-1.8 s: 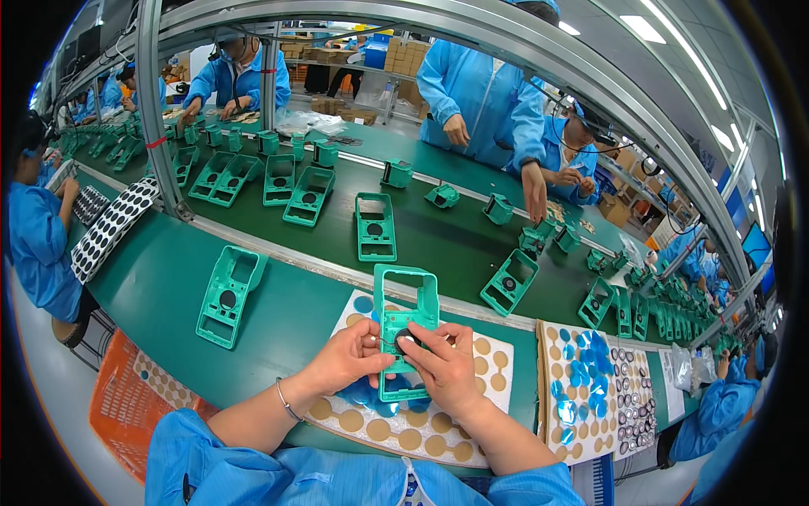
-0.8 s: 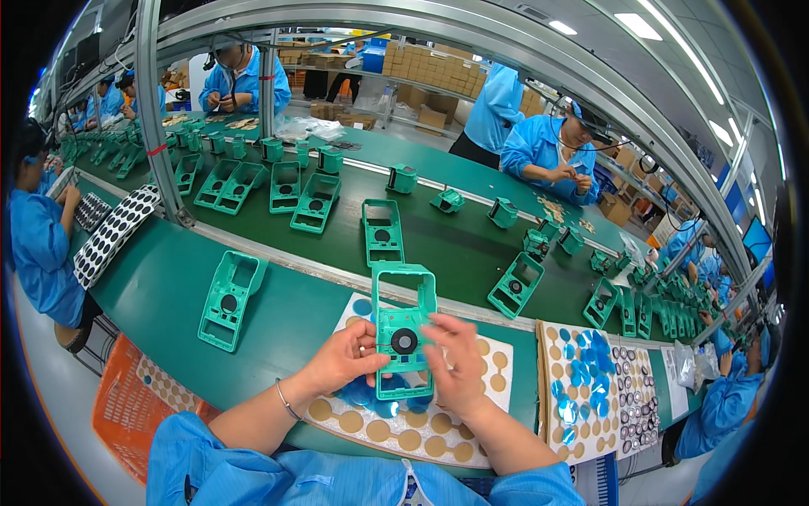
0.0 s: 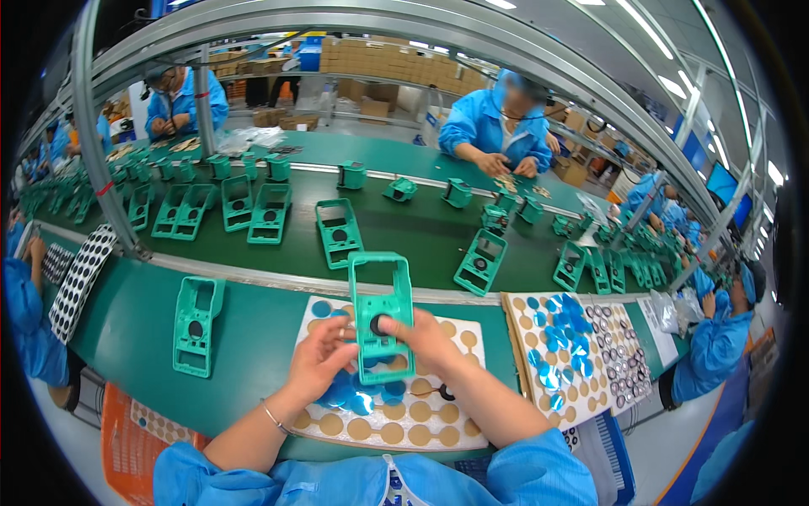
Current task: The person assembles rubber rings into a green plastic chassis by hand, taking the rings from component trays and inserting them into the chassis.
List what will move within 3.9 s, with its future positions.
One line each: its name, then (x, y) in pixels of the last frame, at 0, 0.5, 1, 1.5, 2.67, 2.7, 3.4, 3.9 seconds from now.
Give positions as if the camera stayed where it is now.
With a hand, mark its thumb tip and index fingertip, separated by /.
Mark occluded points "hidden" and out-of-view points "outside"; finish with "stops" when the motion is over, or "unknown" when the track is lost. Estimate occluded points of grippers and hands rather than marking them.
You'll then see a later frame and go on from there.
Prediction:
green plastic chassis: (382, 316) (480, 263) (494, 257) (521, 257) stops
black ring component with wire: (447, 392) (447, 392) (447, 392) hidden (383, 365) (382, 366) (378, 375) (387, 371)
left hand: (353, 348)/(348, 324) (348, 356)/(347, 343) (349, 357)/(350, 345) (340, 349)/(341, 346) (376, 361)/(391, 358) (375, 361)/(390, 358) (373, 364)/(375, 367) (373, 365)/(375, 370)
right hand: (383, 316)/(381, 313) (480, 247)/(499, 241) (493, 247)/(514, 229) (445, 404)/(438, 393) (383, 383)/(384, 350) (382, 384)/(384, 351) (391, 391)/(385, 363) (395, 385)/(386, 358)

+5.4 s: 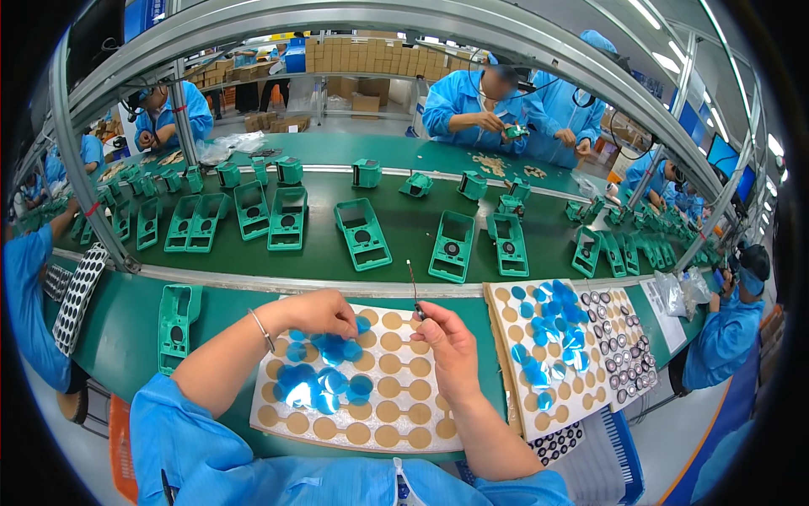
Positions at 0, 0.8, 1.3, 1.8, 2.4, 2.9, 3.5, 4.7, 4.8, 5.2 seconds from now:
green plastic chassis: (363, 234) (378, 233) (377, 325) (363, 329) (355, 330) (375, 325) (391, 237) stops
black ring component with wire: (420, 311) (432, 303) (380, 335) (368, 339) (360, 342) (374, 347) (388, 237) (393, 243) stops
empty foam tray with blue films: (549, 352) (549, 352) (549, 352) (549, 352) (549, 352) (549, 352) (549, 352) (557, 345) (551, 342) (401, 361)
left hand: (352, 335)/(355, 335) (361, 241)/(360, 246) (362, 357)/(361, 341) (354, 360)/(355, 345) (346, 362)/(347, 346) (355, 374)/(352, 351) (372, 244)/(371, 246) (506, 353)/(501, 357) (503, 359)/(495, 362) (361, 440)/(374, 439)
right hand: (426, 323)/(421, 306) (429, 319)/(434, 302) (388, 351)/(384, 333) (385, 356)/(372, 340) (381, 360)/(363, 344) (379, 344)/(374, 333) (547, 338)/(574, 315) (594, 404)/(591, 408) (598, 405)/(594, 409) (521, 392)/(511, 391)

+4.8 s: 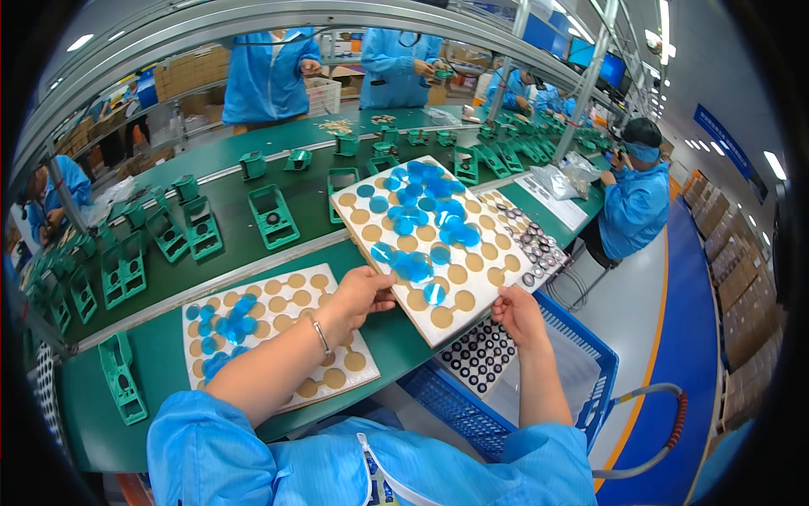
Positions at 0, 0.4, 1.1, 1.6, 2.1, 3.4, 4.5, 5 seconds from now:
empty foam tray with blue films: (276, 339) (276, 339) (276, 339) (283, 412) outside (168, 498) (166, 500) hidden
empty foam tray with blue films: (427, 247) (304, 302) (260, 339) (247, 361) (110, 476) (135, 488) stops
left hand: (393, 275)/(389, 280) (304, 377)/(316, 375) (165, 375)/(162, 370) (190, 407)/(194, 403) unknown
right hand: (504, 288)/(501, 292) (421, 297)/(414, 299) (347, 297)/(359, 294) (328, 300)/(332, 304) (171, 373)/(166, 371) (206, 463)/(201, 455) (232, 411)/(228, 405) (512, 272)/(517, 271)

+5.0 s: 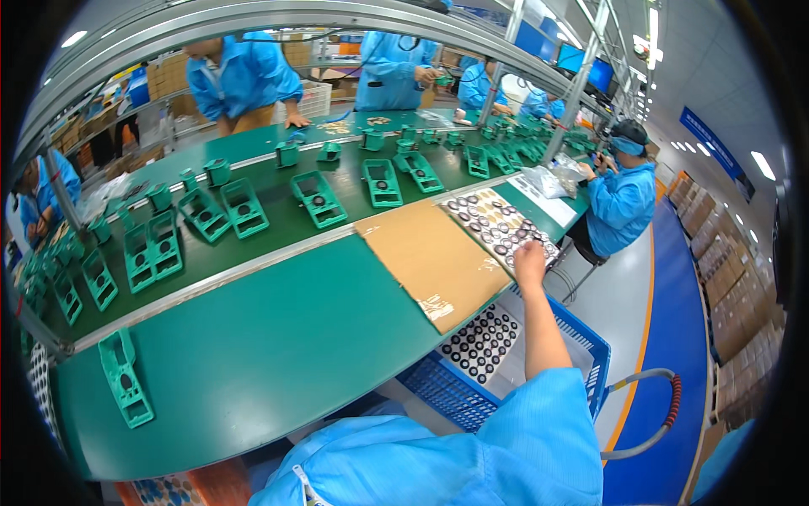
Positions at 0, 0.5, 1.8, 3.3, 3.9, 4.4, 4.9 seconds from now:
stack of foam trays of black rings: (480, 342) (480, 342) (486, 327) (582, 369) (234, 367) (201, 363) (209, 353)
right hand: (520, 251)/(524, 250) (509, 364)/(508, 368) (487, 356)/(479, 355) (622, 407)/(601, 375) (315, 331)/(302, 333) (250, 290)/(241, 290) (359, 265)/(369, 253)

